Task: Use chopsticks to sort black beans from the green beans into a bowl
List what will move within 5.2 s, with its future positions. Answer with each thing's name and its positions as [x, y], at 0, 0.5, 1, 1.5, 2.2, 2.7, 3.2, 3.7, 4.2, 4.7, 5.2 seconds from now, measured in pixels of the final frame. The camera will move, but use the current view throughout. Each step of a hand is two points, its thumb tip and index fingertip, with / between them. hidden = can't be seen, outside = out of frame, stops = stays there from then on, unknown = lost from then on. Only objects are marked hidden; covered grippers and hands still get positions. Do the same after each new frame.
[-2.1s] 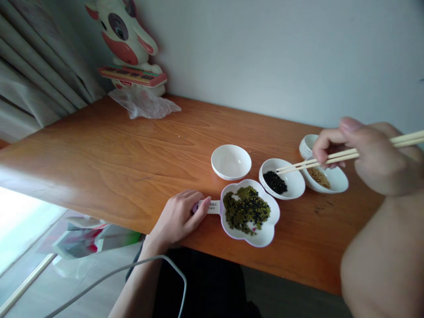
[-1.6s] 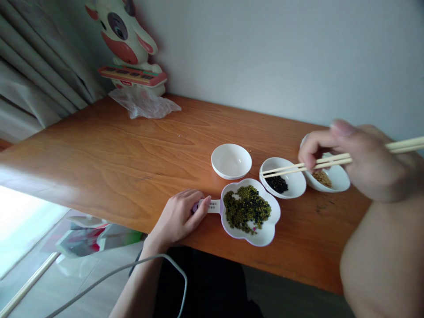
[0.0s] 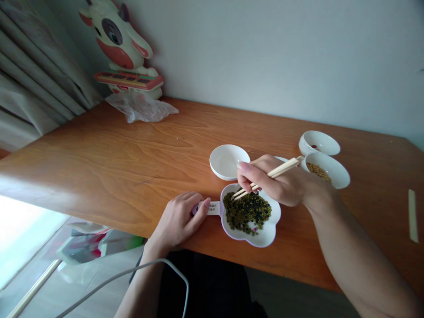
pair of wooden chopsticks: [265, 178] [262, 178] [264, 179] [263, 180] [363, 139] [306, 167] [264, 180] stops
right hand: [239, 168]/[253, 192] [234, 171]/[250, 194] [235, 171]/[252, 194] [235, 170]/[251, 194] [334, 115]/[331, 154] [274, 148]/[278, 182] [236, 173]/[251, 194] [233, 176]/[250, 194] [234, 176]/[252, 195] [233, 176]/[251, 194] [234, 172]/[252, 194]

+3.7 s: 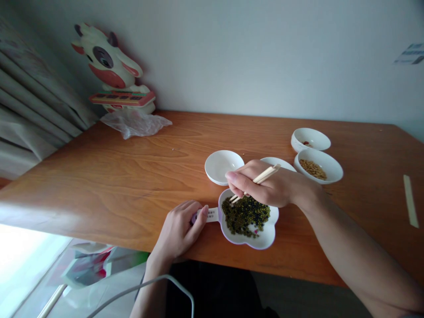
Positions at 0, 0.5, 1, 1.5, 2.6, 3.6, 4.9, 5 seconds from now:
pair of wooden chopsticks: [254, 184] [254, 184] [253, 183] [254, 183] [336, 151] [258, 184] [257, 186] [254, 187]
right hand: [225, 182]/[244, 198] [227, 183]/[246, 198] [225, 182]/[245, 198] [226, 179]/[246, 198] [292, 133]/[296, 172] [227, 179]/[248, 199] [226, 183]/[248, 199] [225, 184]/[247, 200]

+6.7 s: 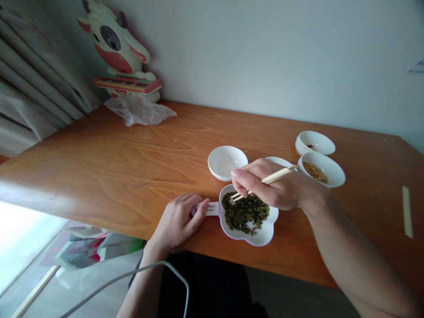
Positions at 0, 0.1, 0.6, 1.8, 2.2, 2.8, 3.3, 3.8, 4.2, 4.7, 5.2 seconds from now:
pair of wooden chopsticks: [262, 183] [261, 184] [259, 185] [344, 143] [354, 146] [264, 185] [260, 184] stops
right hand: [231, 176]/[250, 196] [230, 177]/[250, 196] [231, 175]/[250, 196] [318, 120]/[315, 158] [321, 121]/[315, 163] [232, 179]/[254, 199] [231, 177]/[251, 197] [229, 179]/[249, 198] [229, 178]/[249, 197] [230, 176]/[250, 195] [231, 175]/[251, 194]

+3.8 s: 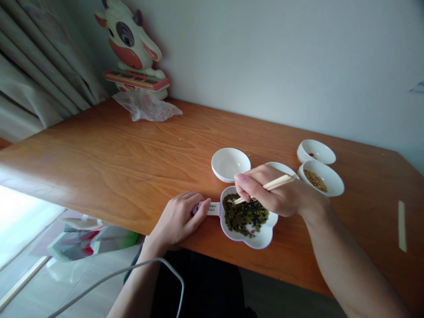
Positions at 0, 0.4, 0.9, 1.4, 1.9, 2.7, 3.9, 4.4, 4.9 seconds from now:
pair of wooden chopsticks: [264, 188] [264, 189] [264, 187] [264, 186] [264, 185] [263, 186] [355, 151] [274, 185] [269, 184]
right hand: [235, 180]/[252, 201] [234, 179]/[252, 200] [235, 177]/[253, 198] [236, 177]/[254, 197] [237, 175]/[252, 197] [236, 176]/[252, 198] [328, 130]/[324, 162] [245, 176]/[258, 202] [240, 175]/[253, 198]

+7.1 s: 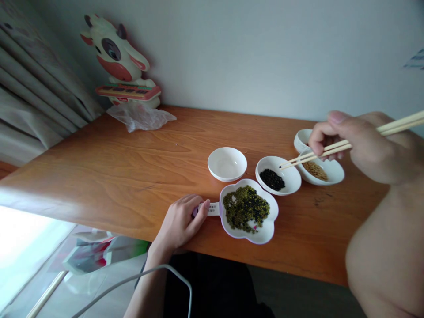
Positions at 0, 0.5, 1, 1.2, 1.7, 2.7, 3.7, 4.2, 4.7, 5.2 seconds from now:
pair of wooden chopsticks: [348, 144] [327, 161] [258, 185] [256, 185] [257, 183] [256, 182] [255, 183] [329, 152] [348, 152] [305, 246]
right hand: [333, 118]/[323, 152] [286, 144]/[291, 179] [228, 180]/[249, 200] [226, 181]/[245, 201] [228, 178]/[249, 198] [227, 178]/[248, 198] [226, 178]/[246, 198] [305, 126]/[303, 164] [347, 124]/[319, 159] [331, 235]/[300, 240]

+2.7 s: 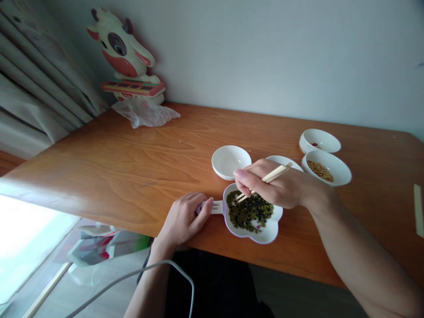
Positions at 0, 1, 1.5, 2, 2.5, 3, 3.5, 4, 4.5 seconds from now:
pair of wooden chopsticks: [262, 181] [261, 182] [341, 152] [362, 152] [310, 248] [310, 233] [324, 233] [329, 234] [324, 236]
left hand: [212, 202]/[203, 215] [213, 203]/[204, 214] [212, 203]/[203, 215] [213, 202]/[203, 215] [213, 201]/[204, 214] [213, 200]/[205, 211] [212, 203]/[209, 207] [210, 209]/[208, 213] [209, 211]/[207, 214]
right hand: [234, 176]/[254, 197] [232, 176]/[252, 197] [317, 124]/[312, 164] [362, 123]/[329, 159] [338, 237]/[305, 241] [329, 226]/[314, 211] [347, 230]/[329, 235] [345, 228]/[335, 242] [342, 230]/[335, 246]

